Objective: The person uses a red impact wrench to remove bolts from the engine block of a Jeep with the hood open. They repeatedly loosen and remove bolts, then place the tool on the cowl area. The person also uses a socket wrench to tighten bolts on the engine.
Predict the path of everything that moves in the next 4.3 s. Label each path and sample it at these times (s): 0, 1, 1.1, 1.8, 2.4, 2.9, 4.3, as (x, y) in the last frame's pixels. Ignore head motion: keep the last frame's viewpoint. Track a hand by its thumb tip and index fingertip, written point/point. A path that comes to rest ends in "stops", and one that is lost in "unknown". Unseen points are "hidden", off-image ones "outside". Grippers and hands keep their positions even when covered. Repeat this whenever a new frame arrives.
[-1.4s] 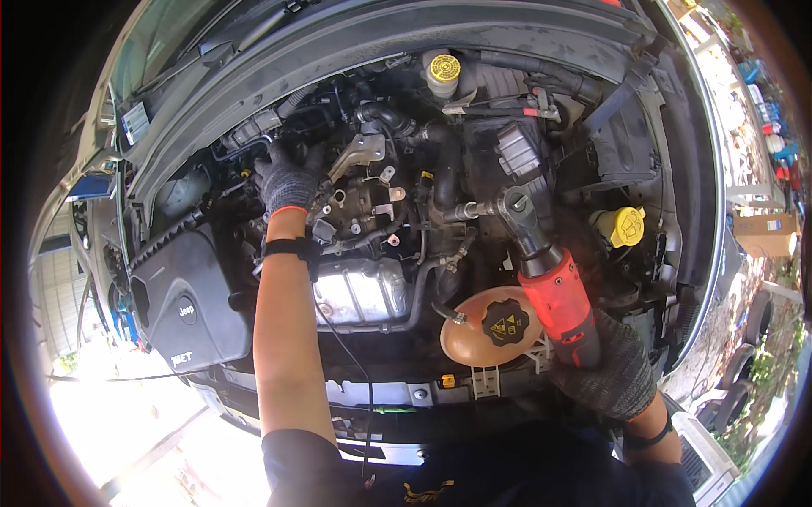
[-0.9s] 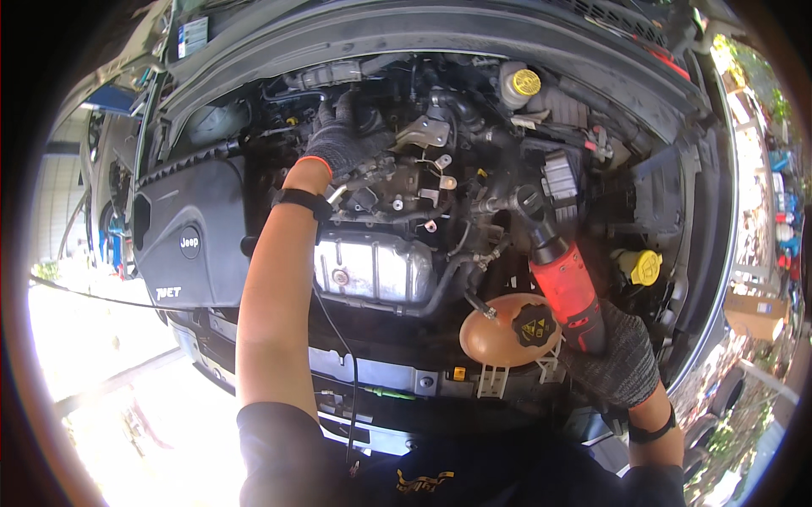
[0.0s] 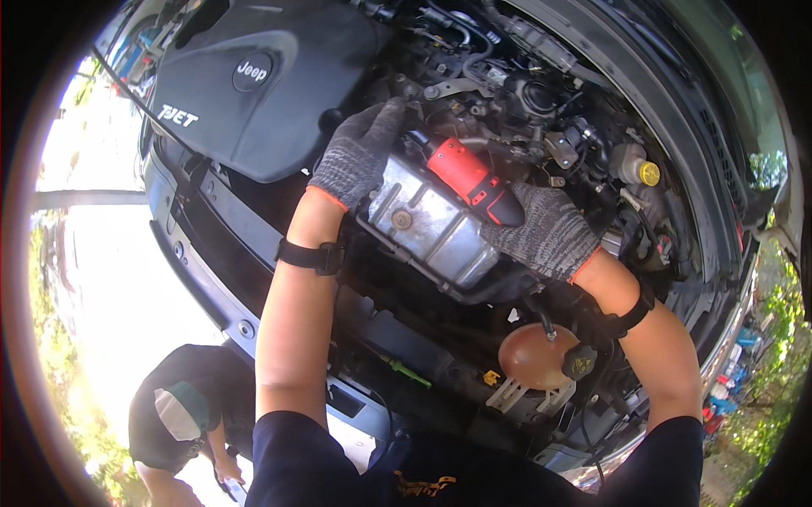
red cordless ratchet wrench: (459, 170) (436, 189) (443, 180) (448, 174) (448, 178) (464, 179) (465, 184)
left hand: (403, 111)/(408, 105) (415, 135)/(408, 122) (410, 131)/(402, 119) (411, 129)/(402, 119) (393, 119)/(398, 124) (388, 146)/(388, 135) (394, 154)/(404, 131)
right hand: (489, 231)/(506, 209) (439, 251)/(456, 240) (460, 244)/(477, 237) (477, 235)/(495, 209) (470, 234)/(489, 213) (484, 234)/(499, 218) (489, 236)/(499, 216)

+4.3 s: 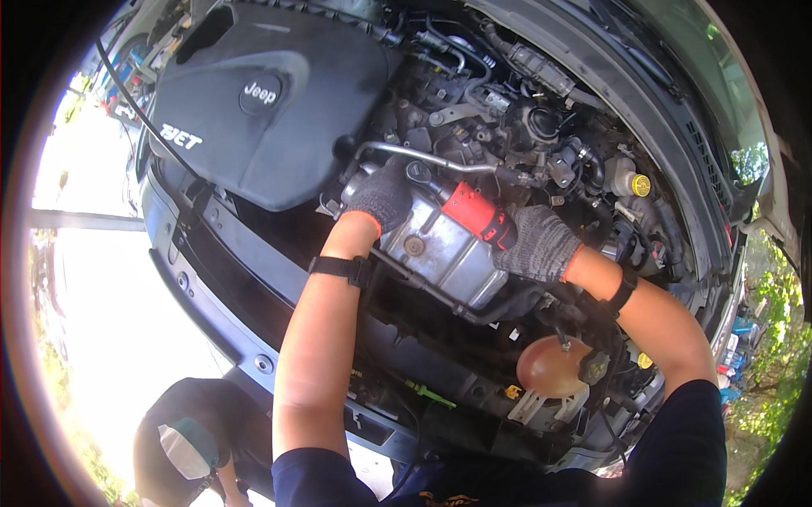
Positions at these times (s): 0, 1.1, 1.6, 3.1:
red cordless ratchet wrench: (471, 209) (677, 405) (669, 422) (656, 426)
left hand: (397, 182)/(405, 159) (518, 212)/(526, 189) (654, 323)/(678, 287) (555, 312)/(568, 288)
right hand: (497, 259)/(505, 239) (649, 428)/(659, 409) (632, 445)/(652, 419) (637, 450)/(646, 420)

